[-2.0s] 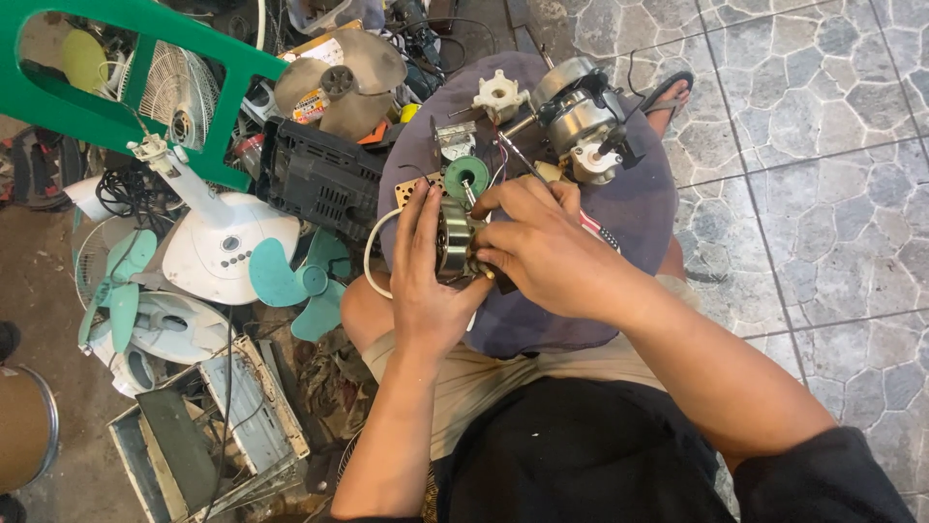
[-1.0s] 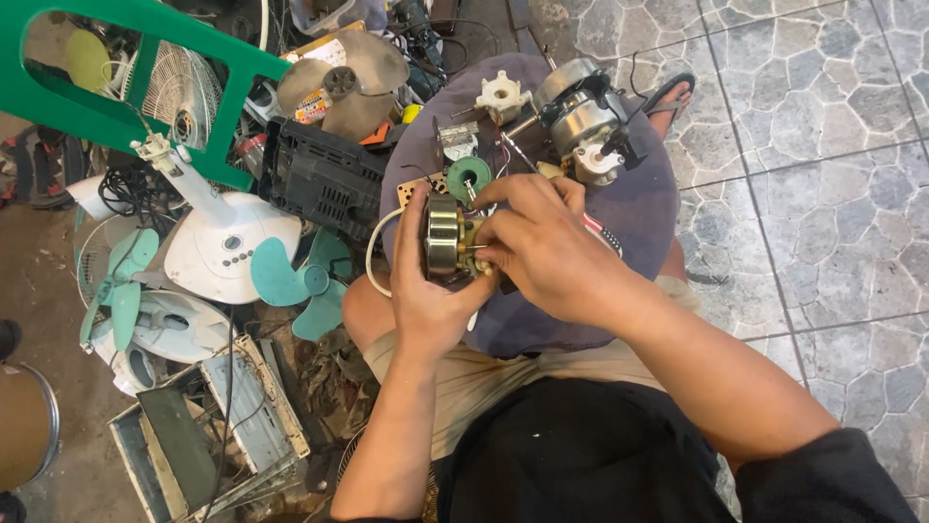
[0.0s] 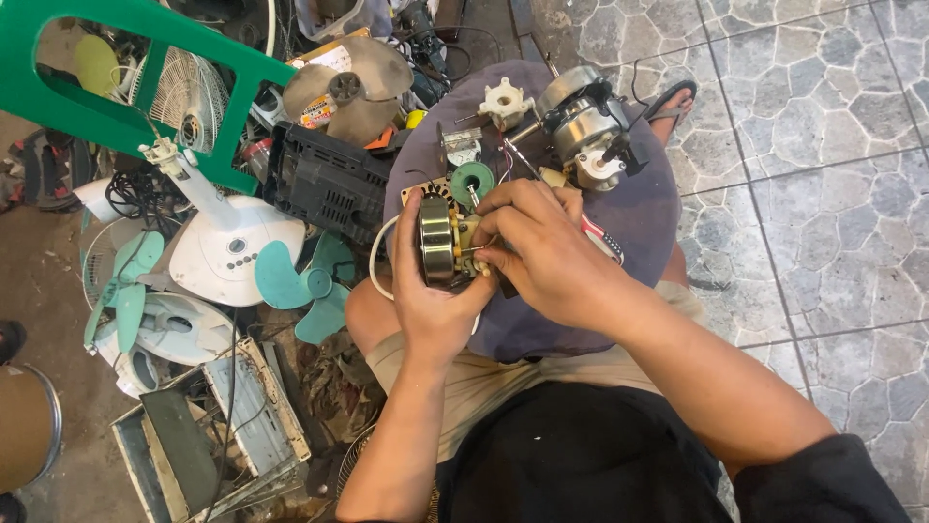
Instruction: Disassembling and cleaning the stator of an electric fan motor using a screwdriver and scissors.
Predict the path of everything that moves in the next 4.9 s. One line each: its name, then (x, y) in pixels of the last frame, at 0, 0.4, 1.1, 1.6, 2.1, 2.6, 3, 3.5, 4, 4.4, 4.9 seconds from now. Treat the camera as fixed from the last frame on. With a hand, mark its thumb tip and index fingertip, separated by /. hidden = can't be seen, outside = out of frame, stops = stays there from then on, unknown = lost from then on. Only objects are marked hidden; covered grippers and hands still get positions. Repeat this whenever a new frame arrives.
round metal motor end cover: (436, 240) (435, 241) (438, 244) (435, 242) (443, 241) (449, 248) (439, 245) (409, 248) (445, 260) (464, 267) (467, 272)
cream plastic gearbox: (467, 244) (468, 244) (470, 247) (467, 245) (475, 244) (482, 248) (478, 250) (453, 248) (491, 268) (538, 254) (569, 250)
left hand: (493, 272)/(417, 191) (493, 271)/(416, 193) (492, 273)/(418, 202) (490, 263)/(411, 196) (493, 266)/(421, 198) (502, 265)/(425, 203) (493, 279)/(421, 199) (456, 267)/(397, 203) (477, 297)/(436, 214) (460, 278)/(445, 217) (437, 269)/(443, 218)
right hand: (470, 260)/(482, 242) (473, 255)/(478, 241) (477, 265)/(486, 245) (480, 251)/(483, 247) (489, 252)/(503, 244) (500, 264)/(510, 256) (499, 267)/(493, 259) (533, 209)/(533, 192) (496, 301)/(486, 229) (543, 296)/(538, 211) (616, 267)/(554, 199)

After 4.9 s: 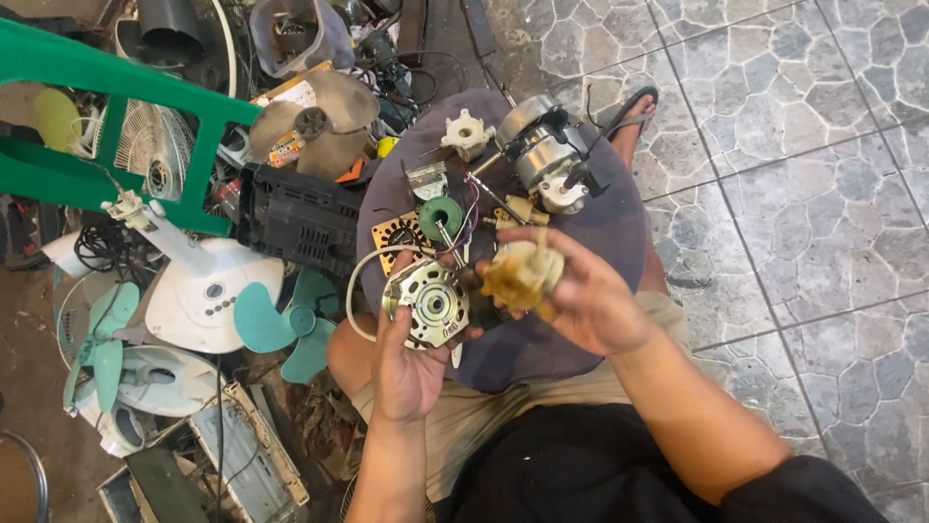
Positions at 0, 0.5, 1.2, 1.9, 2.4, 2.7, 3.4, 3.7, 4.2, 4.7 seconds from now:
round metal motor end cover: (430, 304) (428, 303) (362, 316) (358, 331) (367, 332) (385, 333) (435, 307) (537, 238) (509, 239) (533, 241)
cream plastic gearbox: (521, 276) (515, 298) (508, 235) (486, 225) (463, 228) (462, 234) (455, 257) stops
left hand: (398, 306)/(402, 252) (410, 307)/(406, 255) (313, 323)/(348, 270) (318, 342)/(343, 282) (336, 346)/(353, 284) (357, 342)/(368, 285) (451, 347)/(417, 253) (504, 317)/(428, 243) (505, 315)/(468, 255) (496, 331)/(451, 277)
right hand: (564, 292)/(504, 226) (522, 344)/(511, 259) (506, 271)/(521, 210) (487, 242)/(472, 218) (482, 247)/(449, 237) (471, 244)/(443, 229) (454, 372)/(438, 279) (514, 297)/(566, 183) (500, 270)/(525, 230) (564, 244)/(574, 239)

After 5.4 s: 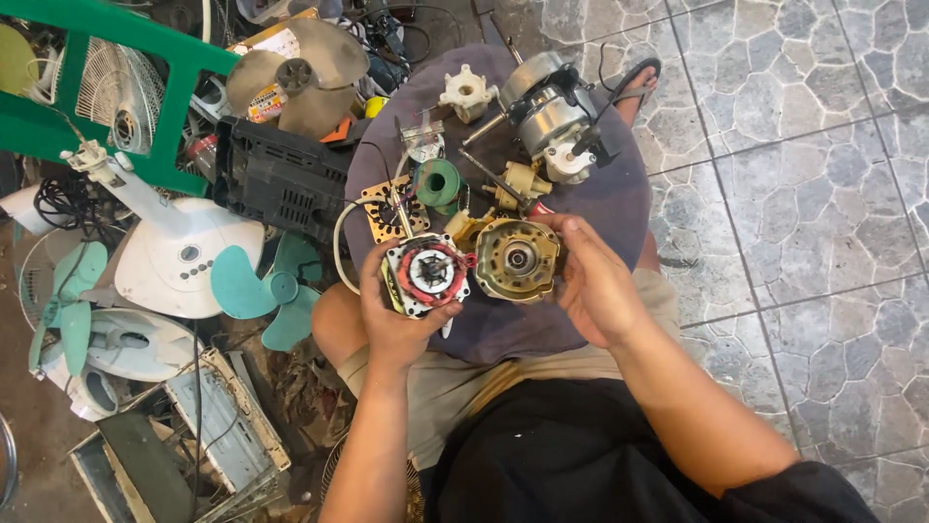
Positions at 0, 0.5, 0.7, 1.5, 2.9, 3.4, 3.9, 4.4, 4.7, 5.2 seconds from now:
round metal motor end cover: (517, 260) (507, 229) (511, 233) (519, 286) stops
stator with red windings and white cable: (428, 272) (414, 265) (417, 266) (438, 269) (518, 228) (541, 194) (632, 175) (544, 251) (508, 297) (473, 344)
rotor with shaft and front housing: (431, 270) (412, 262) (417, 264) (439, 267) (442, 256) (442, 249) stops
left hand: (463, 309)/(393, 247) (444, 294)/(376, 239) (452, 301)/(384, 239) (468, 295)/(409, 241) (484, 289)/(417, 220) (475, 279)/(403, 210) (413, 305)/(394, 264) (314, 318)/(290, 290) (337, 353)/(265, 345) (428, 363)/(464, 296)
right hand: (572, 222)/(534, 211) (521, 246)/(536, 192) (515, 264)/(523, 192) (467, 347)/(465, 229) (509, 281)/(530, 187) (521, 256)/(549, 154) (669, 205)/(644, 114) (563, 304)/(589, 164) (516, 343)/(541, 260) (464, 402)/(513, 318)

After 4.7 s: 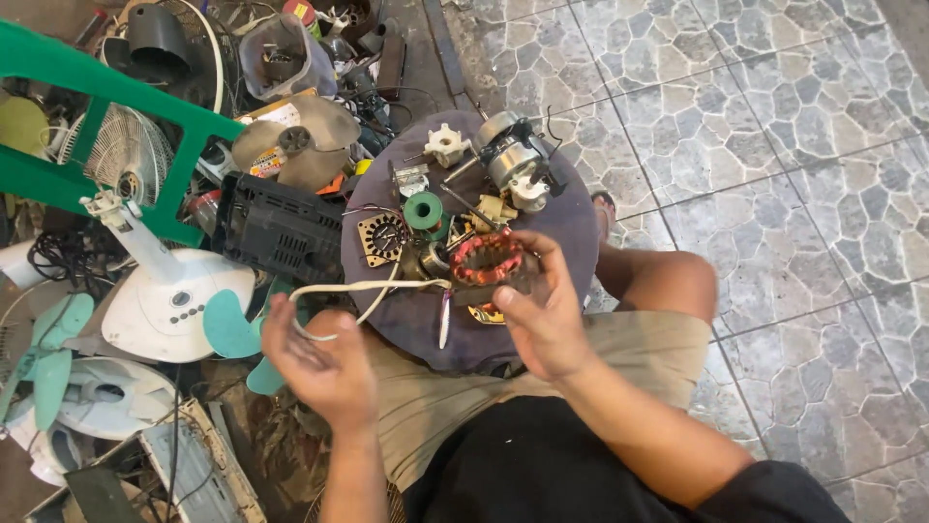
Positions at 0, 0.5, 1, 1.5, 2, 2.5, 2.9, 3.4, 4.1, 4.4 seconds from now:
stator with red windings and white cable: (491, 264) (463, 310) (402, 254) (394, 161) (385, 206) (400, 211) (400, 204) (402, 212) stops
left hand: (347, 318)/(289, 303) (425, 325)/(454, 278) (358, 253)/(393, 219) (333, 146)/(392, 122) (334, 190)/(384, 164) (352, 194)/(395, 167) (354, 186)/(395, 158) (358, 197)/(393, 167) (370, 198)/(401, 171) (368, 197)/(397, 171)
right hand: (499, 300)/(516, 235) (456, 360)/(495, 283) (510, 227)/(507, 198) (495, 209)/(492, 182) (497, 197)/(492, 189) (511, 225)/(506, 229) (513, 240)/(514, 257) (530, 242)/(535, 252) (530, 236)/(543, 256) (531, 230)/(539, 246)

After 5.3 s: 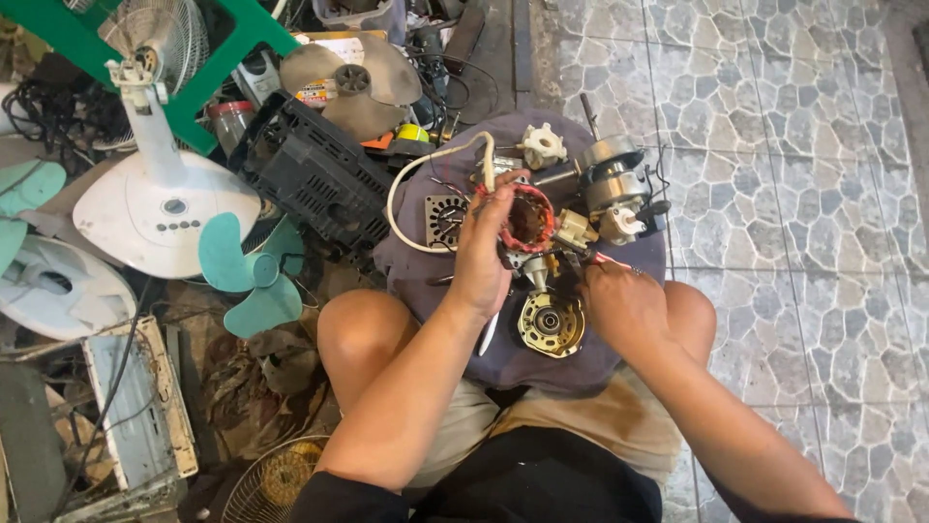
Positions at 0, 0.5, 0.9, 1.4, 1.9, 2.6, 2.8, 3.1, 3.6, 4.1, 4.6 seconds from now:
stator with red windings and white cable: (523, 219) (531, 223) (533, 223) (527, 225) (522, 221) (515, 261) (524, 264) (533, 260) (525, 272) (555, 267) (551, 271)
black-handled scissors: hidden hidden (587, 262) (600, 256) (624, 245) (615, 251) (609, 251) (618, 245) (658, 288) (688, 292) (692, 277)
screwdriver with flag-pattern handle: (598, 259) (598, 259) (598, 259) (617, 256) (650, 242) stops
left hand: (500, 190)/(523, 175) (512, 194)/(530, 179) (516, 196)/(534, 180) (500, 195)/(531, 179) (485, 189)/(526, 176) (469, 240)/(526, 227) (477, 240)/(535, 234) (523, 258)/(520, 228) (481, 253)/(527, 245) (584, 315)/(534, 221) (578, 329)/(539, 234)
right hand: (590, 289)/(598, 287) (605, 287)/(608, 295) (598, 284)/(618, 280) (621, 284)/(633, 296) (688, 246)/(700, 236) (653, 273)/(658, 271) (642, 266)/(645, 263) (620, 281)/(624, 252) (609, 292)/(620, 276) (634, 285)/(653, 275) (636, 266)/(642, 258)

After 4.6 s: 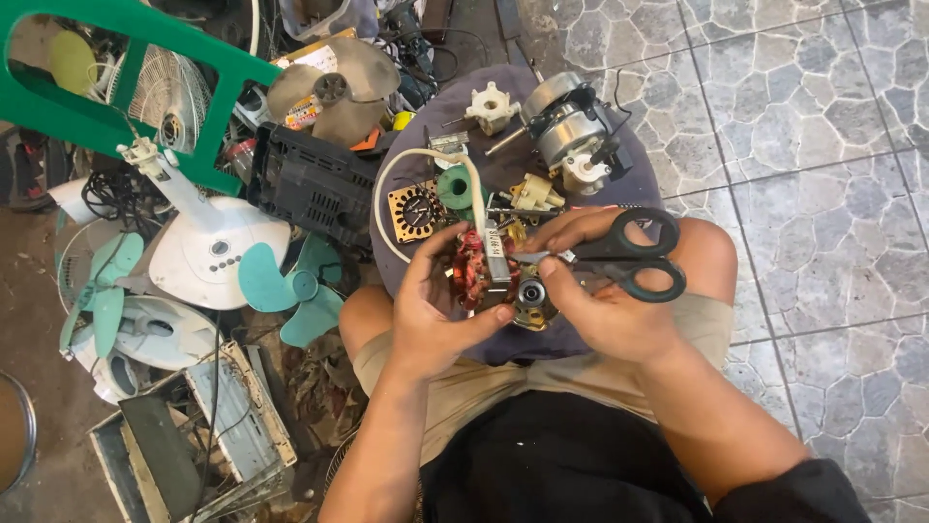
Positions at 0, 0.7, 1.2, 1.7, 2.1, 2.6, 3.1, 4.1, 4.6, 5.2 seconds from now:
black-handled scissors: (607, 257) (577, 284) (582, 258) (572, 279) (606, 274) (617, 243) (559, 248) (548, 258) stops
left hand: (521, 322)/(468, 230) (500, 297)/(479, 221) (489, 280)/(487, 242) (488, 276)/(484, 243) (492, 283)/(475, 244) (511, 303)/(446, 213) (516, 304)/(456, 225) (518, 310)/(462, 227) (524, 312)/(465, 225) (520, 317)/(460, 219)
right hand: (541, 257)/(548, 247) (518, 276)/(531, 269) (523, 248)/(536, 243) (522, 256)/(529, 258) (543, 238)/(560, 251) (549, 233)/(573, 232) (502, 249)/(513, 237) (496, 257)/(499, 249) (505, 256)/(499, 247) (504, 258)/(495, 254)

